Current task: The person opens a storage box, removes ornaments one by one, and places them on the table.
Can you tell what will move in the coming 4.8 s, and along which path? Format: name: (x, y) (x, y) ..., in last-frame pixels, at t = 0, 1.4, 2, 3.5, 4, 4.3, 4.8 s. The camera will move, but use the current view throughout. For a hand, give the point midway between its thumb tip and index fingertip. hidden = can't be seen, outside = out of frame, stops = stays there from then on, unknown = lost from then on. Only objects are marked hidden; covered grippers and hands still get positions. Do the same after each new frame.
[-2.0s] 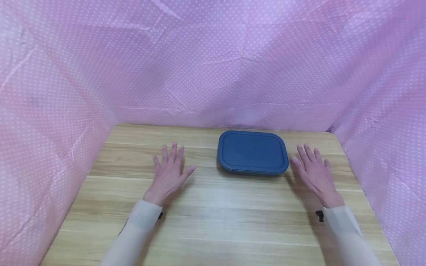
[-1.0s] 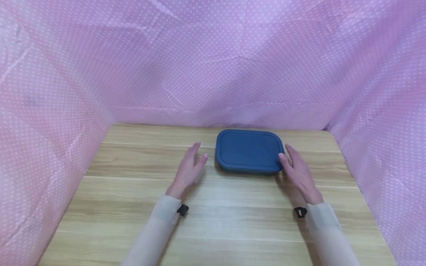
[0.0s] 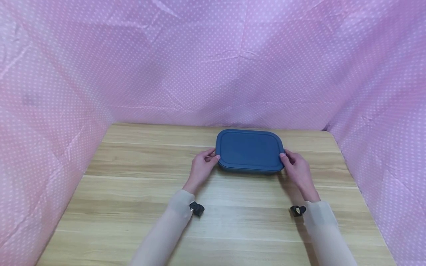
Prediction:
blue storage box lid: (250, 150) (249, 148) (242, 149) (201, 158) (187, 161) (181, 162) (170, 164)
left hand: (216, 153) (211, 152) (200, 155) (156, 164) (141, 166) (135, 166) (124, 169)
right hand: (284, 152) (286, 151) (281, 152) (240, 163) (225, 165) (218, 165) (207, 167)

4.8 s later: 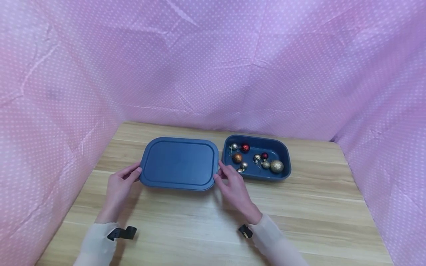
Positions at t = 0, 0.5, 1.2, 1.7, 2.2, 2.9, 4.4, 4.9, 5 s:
blue storage box lid: (180, 163) (172, 165) (170, 165) (170, 168) stops
left hand: (135, 165) (131, 167) (132, 166) (133, 172) (132, 171) (172, 165) (229, 156) stops
right hand: (215, 169) (206, 170) (201, 168) (199, 171) (200, 173) (227, 177) (235, 156) stops

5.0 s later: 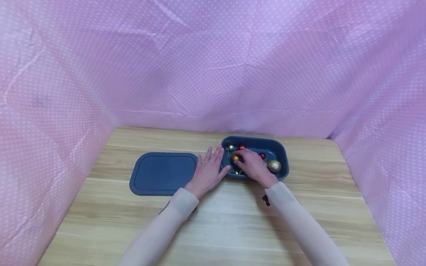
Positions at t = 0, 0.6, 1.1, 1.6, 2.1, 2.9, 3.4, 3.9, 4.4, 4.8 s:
orange glitter ball ornament: (236, 159) (248, 159) (247, 176) (242, 189) (240, 194) stops
right hand: (233, 158) (247, 159) (247, 178) (241, 191) (240, 196) (242, 194) (251, 166) (245, 160) (239, 166) (239, 167)

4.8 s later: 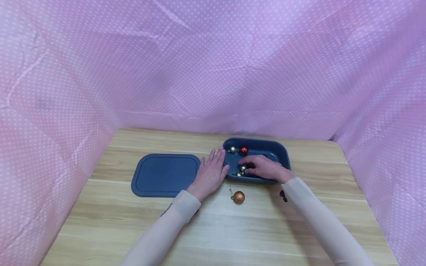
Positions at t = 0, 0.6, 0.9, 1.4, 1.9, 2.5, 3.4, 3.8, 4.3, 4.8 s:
small matte champagne ball ornament: (244, 168) (247, 164) (248, 163) (252, 163) (259, 166) (264, 174) (265, 188) (262, 191) (256, 194) (254, 195)
right hand: (241, 169) (245, 165) (247, 163) (252, 164) (258, 169) (264, 175) (266, 191) (262, 194) (256, 197) (253, 197)

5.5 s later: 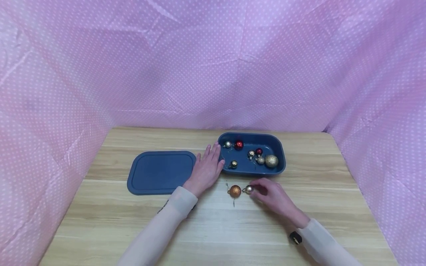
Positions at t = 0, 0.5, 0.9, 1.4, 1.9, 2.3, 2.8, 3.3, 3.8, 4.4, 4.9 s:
small shiny gold ball ornament: (234, 164) (234, 164) (234, 164) (234, 164) (234, 165) (234, 162) (237, 160) (242, 160) (247, 160) (249, 168) (254, 177)
right hand: (251, 192) (257, 178) (244, 161) (233, 160) (231, 164) (231, 163) (235, 160) (240, 161) (245, 162) (247, 169) (254, 179)

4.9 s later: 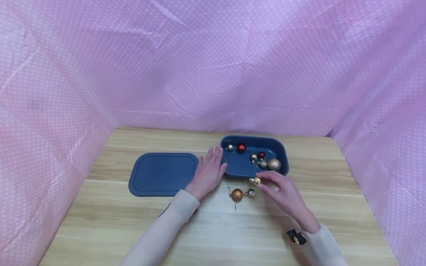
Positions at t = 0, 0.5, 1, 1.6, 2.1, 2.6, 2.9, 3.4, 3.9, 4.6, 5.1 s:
small shiny gold ball ornament: (258, 181) (264, 188) (266, 191) (267, 192) (266, 194) stops
right hand: (257, 183) (263, 190) (266, 193) (267, 195) (265, 197) (264, 196) (268, 192) (270, 183) (269, 170) (254, 154) (244, 149)

